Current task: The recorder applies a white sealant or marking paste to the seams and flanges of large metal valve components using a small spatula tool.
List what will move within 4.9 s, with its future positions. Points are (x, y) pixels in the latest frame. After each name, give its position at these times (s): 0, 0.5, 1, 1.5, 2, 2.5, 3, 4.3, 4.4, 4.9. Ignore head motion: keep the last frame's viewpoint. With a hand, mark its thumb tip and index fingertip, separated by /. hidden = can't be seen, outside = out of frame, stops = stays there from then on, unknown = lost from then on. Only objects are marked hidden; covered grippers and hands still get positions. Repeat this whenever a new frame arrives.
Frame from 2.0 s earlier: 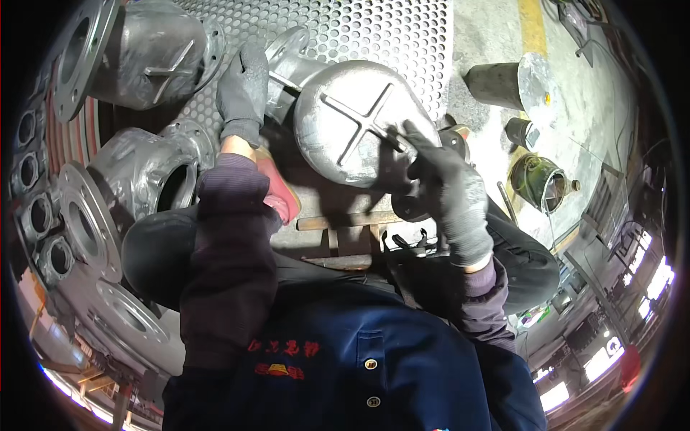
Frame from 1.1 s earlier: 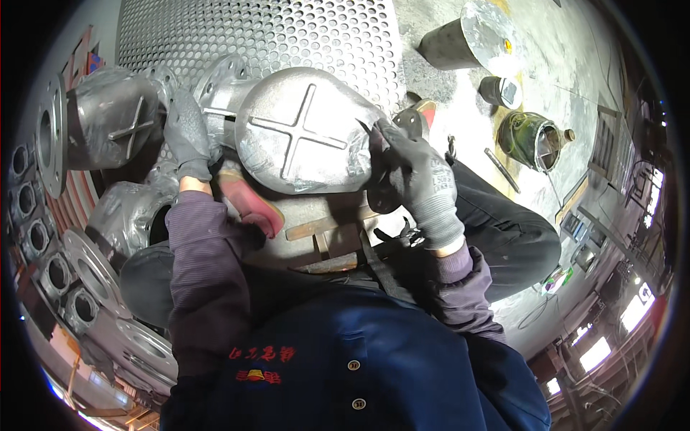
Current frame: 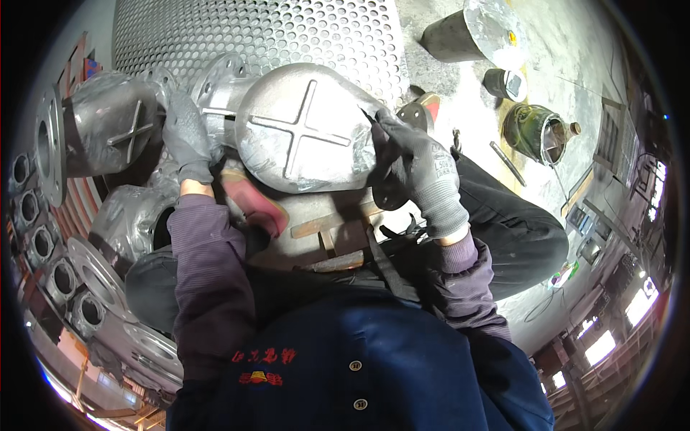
small metal spatula: (370, 117) (380, 137) (373, 141) (378, 134) (336, 123) (334, 118) (335, 126) (457, 93) (457, 91) (460, 86)
left hand: (179, 99)/(184, 99) (185, 98)/(185, 100) (184, 99)/(183, 96) (184, 102)/(192, 94) (191, 93)/(191, 92) (193, 93)/(191, 93) (191, 94)/(189, 94) (187, 99)/(199, 94) (185, 101)/(198, 95) (171, 105)/(187, 88)
right hand: (397, 150)/(389, 125) (403, 180)/(396, 142) (397, 183)/(387, 150) (406, 174)/(393, 135) (378, 153)/(358, 133) (372, 132)/(367, 122) (377, 163)/(369, 143) (456, 105)/(453, 94) (455, 106)/(452, 95) (454, 105)/(447, 96)

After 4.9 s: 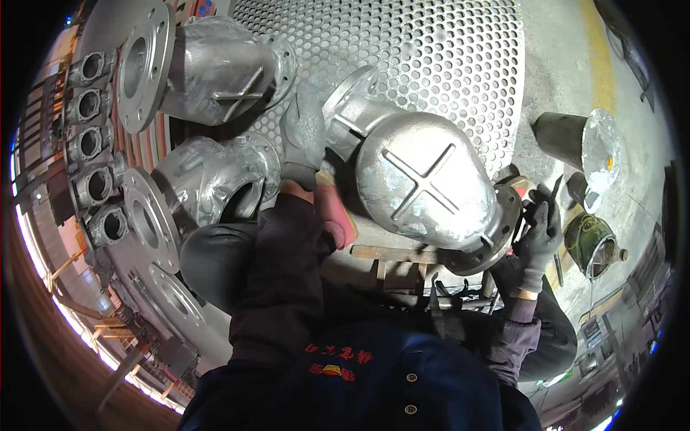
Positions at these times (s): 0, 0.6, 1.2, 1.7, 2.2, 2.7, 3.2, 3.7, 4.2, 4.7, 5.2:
cast metal valve body with cross rib: (418, 179) (427, 165) (441, 163) (448, 170) hidden hidden hidden hidden hidden hidden hidden
small metal spatula: (555, 190) (550, 191) (546, 192) (585, 126) (383, 206) (387, 192) (387, 193) (386, 200) (386, 189) (385, 188) (388, 195)
left hand: (306, 86)/(323, 75) (320, 83)/(332, 73) (337, 118)/(357, 107) (327, 155)/(351, 137) unknown
right hand: (544, 205)/(541, 192) (494, 222)/(495, 216) (530, 200)/(533, 190) (571, 150)/(576, 132) (381, 228)/(381, 210) (378, 208)/(384, 197) (381, 213)/(393, 196) (384, 221)/(391, 202) (378, 213)/(386, 202) (378, 207)/(385, 198) (386, 207)/(382, 201)

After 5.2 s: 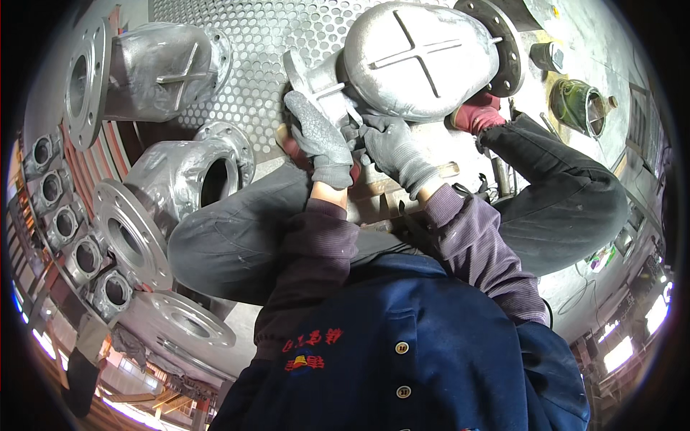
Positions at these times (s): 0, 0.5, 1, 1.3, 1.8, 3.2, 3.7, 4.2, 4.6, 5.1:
small metal spatula: (357, 119) (347, 114) (353, 119) (344, 122) (350, 119) hidden hidden (340, 119) (334, 120) (340, 125)
right hand: (360, 130)/(354, 129) (355, 136)/(355, 128) (357, 134)/(355, 126) (355, 144)/(354, 136) (360, 133)/(347, 128) (343, 133)/(340, 128) (345, 136)/(345, 130) (342, 134)/(339, 136) (342, 146)/(340, 140) (345, 137)/(340, 130)

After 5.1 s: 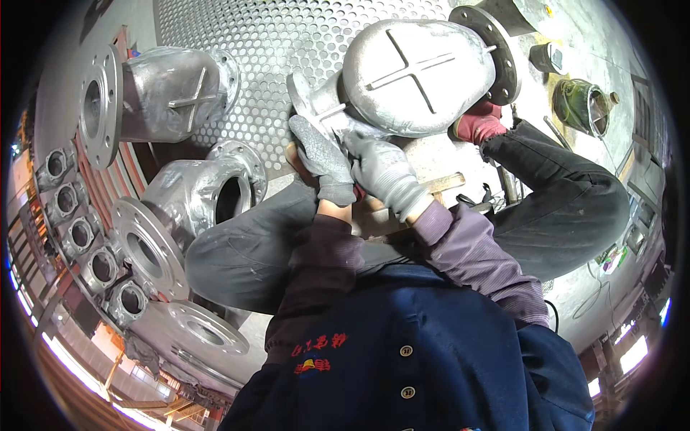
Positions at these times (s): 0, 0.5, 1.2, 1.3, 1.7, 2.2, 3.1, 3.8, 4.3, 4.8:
cast metal valve body with cross rib: hidden hidden (413, 69) (412, 70) (405, 72) (387, 81) hidden hidden (382, 87) (382, 87)
small metal spatula: (351, 139) (357, 145) (467, 135) (475, 125) (571, 87) (563, 69) hidden hidden hidden (559, 86)
right hand: (357, 151)/(352, 144) (377, 156)/(371, 151) (476, 161)/(471, 133) (488, 159)/(480, 130) (581, 133)/(575, 98) (569, 89)/(560, 75) outside unknown

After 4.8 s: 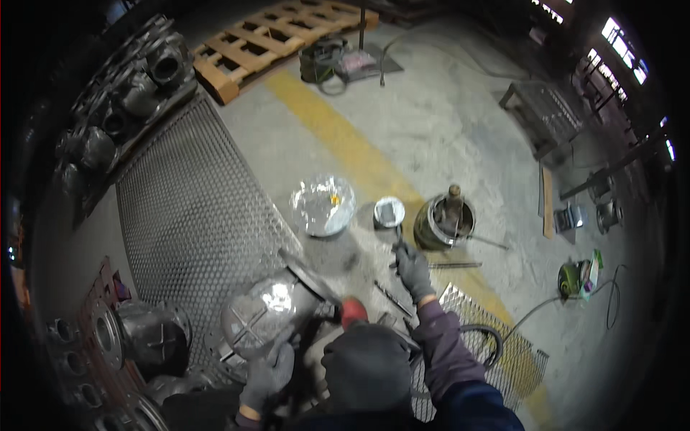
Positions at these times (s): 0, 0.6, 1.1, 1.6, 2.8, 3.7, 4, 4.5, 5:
small metal spatula: (399, 236) (386, 191) (400, 230) (409, 271) (393, 266) (384, 264) (395, 248) (356, 227) (380, 235)
small round white can lid: (389, 211) (389, 211) (381, 255) (377, 254) (365, 289) (370, 296) (373, 290) (378, 300) (376, 269)
left hand: (288, 347)/(291, 329) (357, 284)/(354, 256) (379, 276)/(370, 235) (368, 272)/(369, 245) (366, 306)/(364, 261) (366, 313)/(369, 271) (377, 306)/(371, 264) (384, 309)/(373, 278) (379, 283)/(366, 242)
right hand: (397, 249)/(395, 244) (390, 199)/(386, 200) (395, 240)/(388, 239) (404, 276)/(397, 273) (401, 277)/(398, 264) (390, 272)/(385, 276) (408, 260)/(401, 266) (374, 245)/(364, 229) (393, 235)/(386, 239)

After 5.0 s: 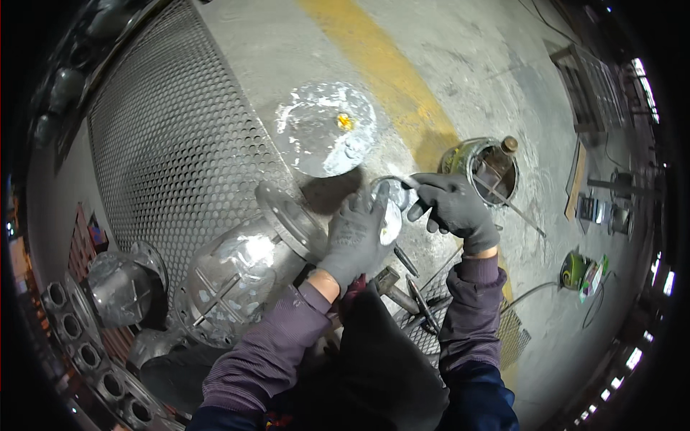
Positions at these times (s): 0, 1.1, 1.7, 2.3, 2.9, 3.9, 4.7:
cast metal valve body with cross rib: (239, 275) (239, 275) (239, 275) (239, 275) (253, 260) stops
small metal spatula: (405, 181) (428, 195) (416, 191) (438, 214) (382, 152) (371, 162) (377, 160)
small round white can lid: (389, 221) (398, 202) (398, 200) (387, 201) stops
left hand: (390, 239)/(383, 182) (395, 222)/(398, 172) (387, 217)/(392, 165) (170, 310)/(150, 304) (192, 305)/(198, 294) stops
right hand: (425, 187)/(413, 186) (415, 213)/(420, 203) (408, 201)/(407, 194) (437, 242)/(436, 215) (401, 180)/(392, 152) (386, 182)/(379, 160) (396, 187)/(388, 164)

